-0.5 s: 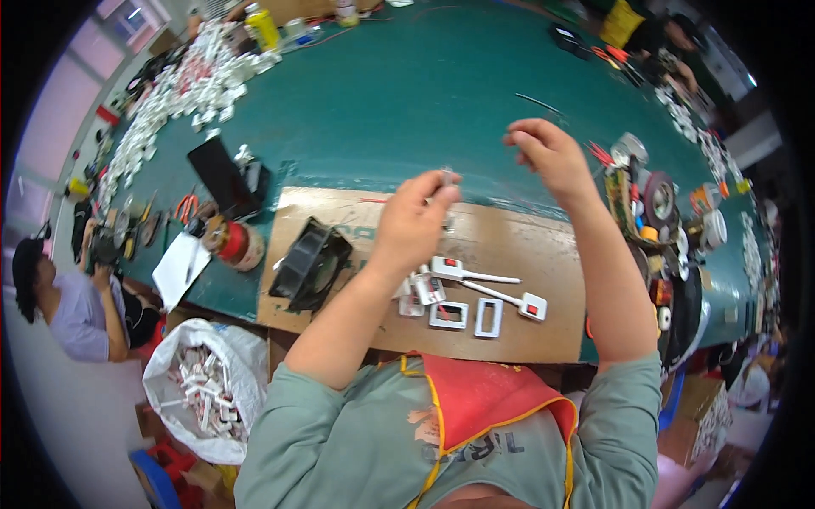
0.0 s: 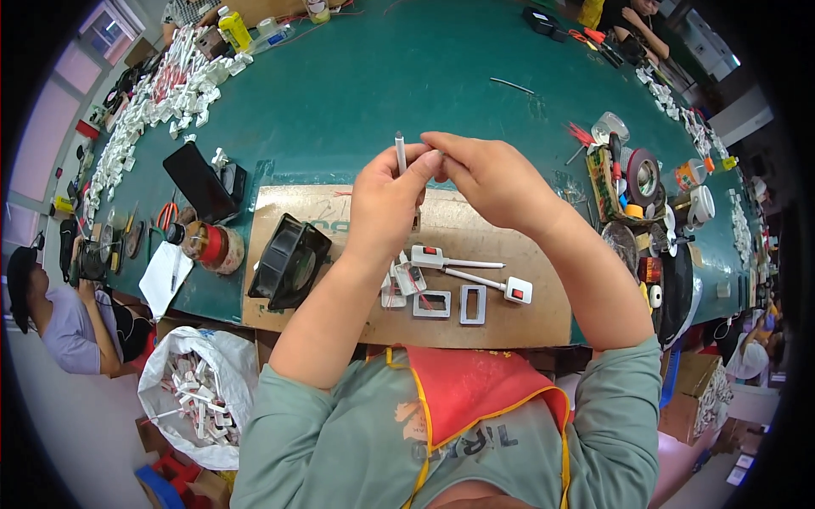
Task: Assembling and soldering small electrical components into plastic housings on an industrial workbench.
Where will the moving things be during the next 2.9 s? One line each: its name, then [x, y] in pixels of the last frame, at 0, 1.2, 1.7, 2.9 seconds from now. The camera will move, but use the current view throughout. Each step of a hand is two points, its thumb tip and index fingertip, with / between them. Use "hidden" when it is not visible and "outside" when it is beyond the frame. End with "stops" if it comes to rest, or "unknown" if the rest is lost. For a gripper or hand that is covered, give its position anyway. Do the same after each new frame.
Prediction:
white tube with plastic switch housing: [404, 163] [387, 189] [378, 185] [426, 192]
thin red wires: hidden [446, 199] [429, 154] [486, 167]
left hand: [431, 155]/[433, 154] [421, 173]/[423, 167] [399, 155]/[402, 157] [438, 193]/[430, 183]
right hand: [448, 162]/[432, 142] [429, 195]/[426, 209] [461, 154]/[456, 152] [531, 152]/[533, 146]

